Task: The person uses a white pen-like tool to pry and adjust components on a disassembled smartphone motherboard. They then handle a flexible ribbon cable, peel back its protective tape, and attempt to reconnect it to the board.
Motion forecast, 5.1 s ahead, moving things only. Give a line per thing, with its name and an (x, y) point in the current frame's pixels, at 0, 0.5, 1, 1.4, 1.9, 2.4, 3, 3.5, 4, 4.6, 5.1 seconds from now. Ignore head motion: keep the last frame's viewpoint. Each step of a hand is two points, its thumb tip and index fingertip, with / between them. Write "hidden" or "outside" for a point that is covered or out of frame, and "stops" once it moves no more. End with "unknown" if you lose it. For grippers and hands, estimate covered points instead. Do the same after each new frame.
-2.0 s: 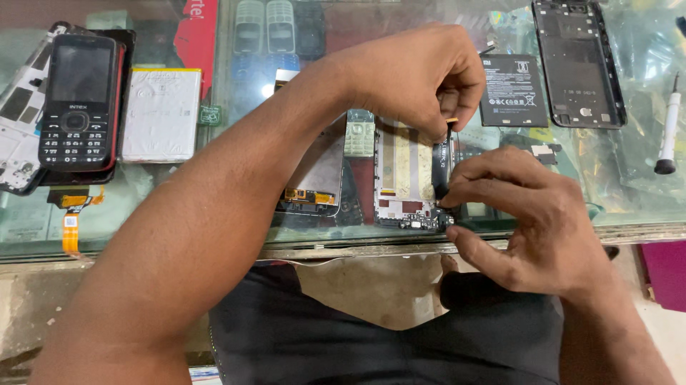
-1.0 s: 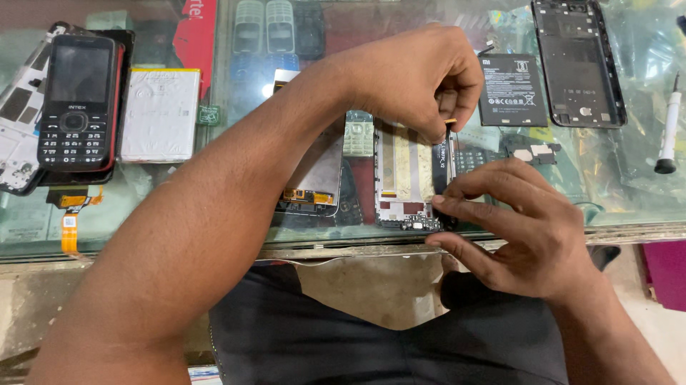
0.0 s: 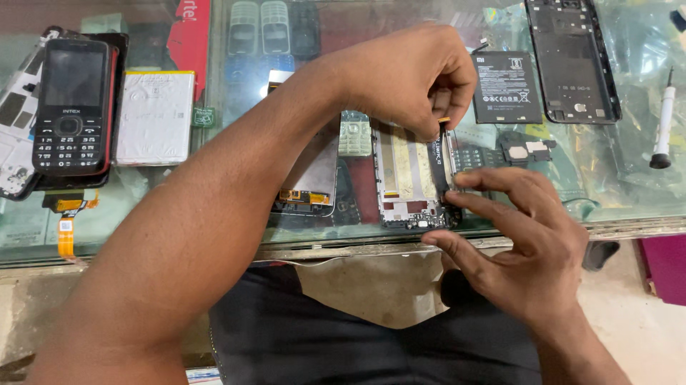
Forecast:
black and orange ribbon cable: (437, 163) (437, 162) (437, 163) (438, 161) (444, 147) (444, 145) (443, 148) stops
left hand: (426, 133)/(439, 124) (425, 130)/(439, 123) (426, 131)/(438, 122) (430, 142)/(439, 129) (430, 191)/(442, 148) (430, 190)/(441, 147) (431, 192)/(442, 147) (426, 190)/(447, 146) (429, 193)/(445, 150) (426, 193)/(445, 150) (433, 195)/(446, 152)

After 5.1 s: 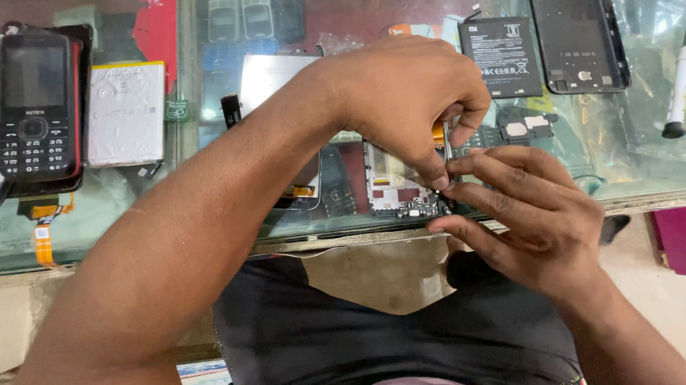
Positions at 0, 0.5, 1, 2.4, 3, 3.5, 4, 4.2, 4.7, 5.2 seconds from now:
black and orange ribbon cable: (438, 135) (451, 139) hidden hidden (467, 201) (424, 280) (537, 363) (534, 351) (497, 344) (477, 354)
left hand: (433, 184)/(445, 137) (419, 178)/(433, 136) (432, 176)/(458, 143) (459, 182)/(468, 155) (439, 186)/(460, 172) (415, 257)/(428, 245) outside/(481, 369) outside outside outside
right hand: (434, 223)/(445, 181) (437, 223)/(496, 158) (438, 217)/(512, 147) (437, 235)/(507, 181) (437, 235)/(488, 193) (466, 251)/(521, 202) (492, 331)/(507, 314) (491, 334)/(530, 313) (506, 350)/(522, 310) (507, 366)/(495, 353)

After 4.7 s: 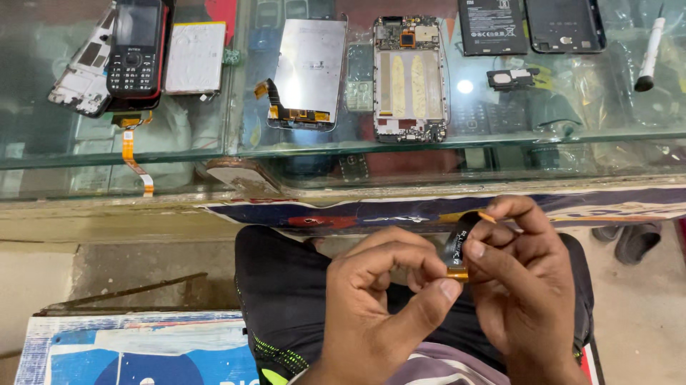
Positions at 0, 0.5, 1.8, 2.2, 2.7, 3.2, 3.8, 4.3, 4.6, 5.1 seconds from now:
black and orange ribbon cable: (462, 230) (446, 241) (458, 247) (461, 269) (470, 273) (471, 276) (472, 275) (471, 275) (474, 267) (469, 254)
left hand: (451, 286)/(443, 277) (453, 285)/(446, 278) (453, 283)/(445, 276) (452, 292)/(446, 279) (455, 303)/(448, 290) (459, 299)/(450, 289) (460, 300)/(452, 290) (461, 299)/(453, 289) (461, 299)/(454, 286) (454, 304)/(457, 293)
right hand: (476, 248)/(491, 215) (478, 264)/(467, 252) (468, 285)/(465, 261) (485, 273)/(470, 251) (504, 279)/(484, 263) (506, 273)/(477, 265) (504, 269)/(476, 264) (504, 269)/(476, 262) (507, 260)/(482, 245) (495, 233)/(491, 217)

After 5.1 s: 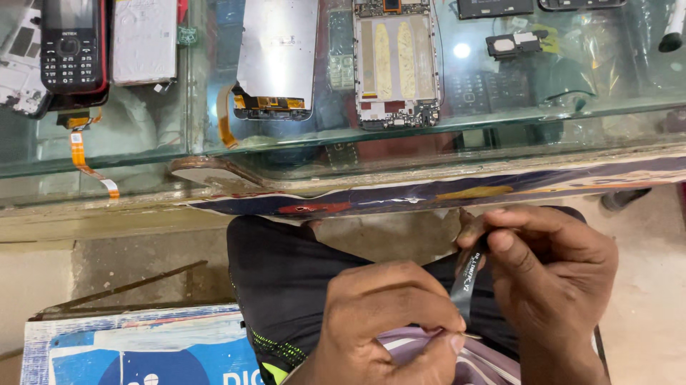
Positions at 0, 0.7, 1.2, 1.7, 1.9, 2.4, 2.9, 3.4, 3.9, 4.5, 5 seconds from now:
black and orange ribbon cable: (471, 269) (518, 183) (485, 42) (493, 37) (501, 37) (463, 29) (472, 22) (473, 11) outside outside outside
smartphone chassis with motherboard: (396, 56) (396, 56) (418, 44) (435, 35) (439, 20) (431, 28) (445, 19) (444, 22) (440, 23) (437, 10) (434, 11)
left hand: (452, 335)/(455, 323) (453, 263)/(454, 215) outside outside outside outside outside outside outside outside outside
right hand: (501, 240)/(498, 222) (517, 131)/(529, 101) (495, 3)/outside outside outside outside outside outside outside outside (471, 5)/outside

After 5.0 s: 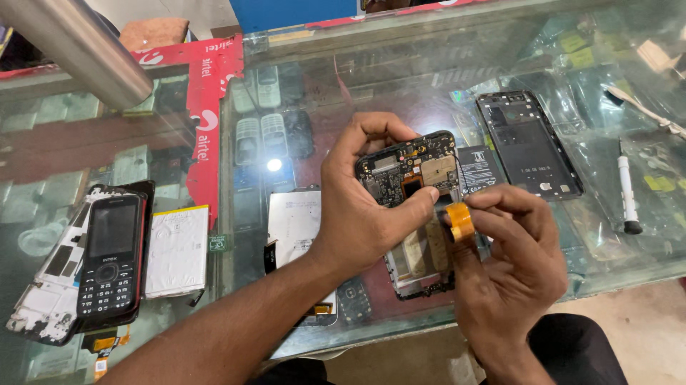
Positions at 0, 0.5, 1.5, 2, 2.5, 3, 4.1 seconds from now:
black and orange ribbon cable: (454, 221) (447, 245) (461, 234) (456, 233) (454, 213) (441, 209) (438, 209)
left hand: (432, 190)/(407, 144) (450, 207)/(418, 148) (452, 208)/(421, 150) (450, 204)/(420, 151) (442, 188)/(413, 134) (434, 183)/(410, 129) (442, 185)/(414, 125)
right hand: (447, 226)/(460, 212) (466, 233)/(459, 231) (458, 227)/(464, 219) (458, 227)/(464, 216) (470, 224)/(489, 196) (450, 225)/(460, 189) (456, 222)/(470, 185)

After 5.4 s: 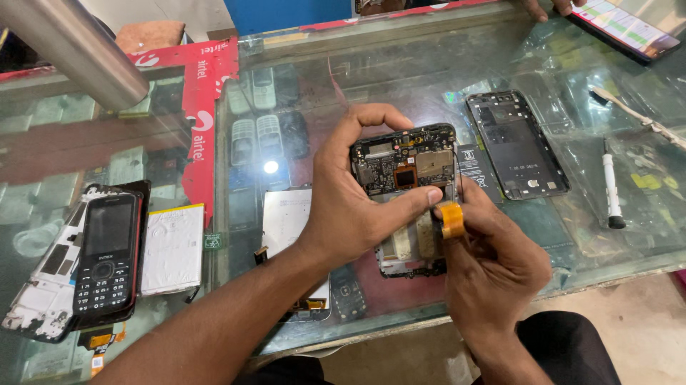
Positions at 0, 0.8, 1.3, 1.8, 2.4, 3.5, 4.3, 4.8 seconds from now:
black and orange ribbon cable: (449, 218) (450, 218) (455, 218) (447, 221) (440, 222) (439, 217) (407, 208) (397, 219)
smartphone chassis with motherboard: (411, 200) (410, 201) (411, 202) (408, 203) (403, 202) (402, 206) (389, 211) (381, 217)
left hand: (435, 195)/(407, 131) (437, 191)/(409, 131) (439, 192)/(407, 135) (435, 191)/(406, 135) (432, 186)/(398, 137) (429, 185)/(398, 131) (400, 178)/(382, 137) (390, 180)/(390, 154)
right hand: (445, 217)/(454, 203) (449, 216)/(456, 201) (451, 219)/(461, 203) (448, 218)/(454, 205) (443, 217)/(455, 205) (439, 226)/(448, 208) (419, 234)/(429, 221) (420, 251)/(416, 236)

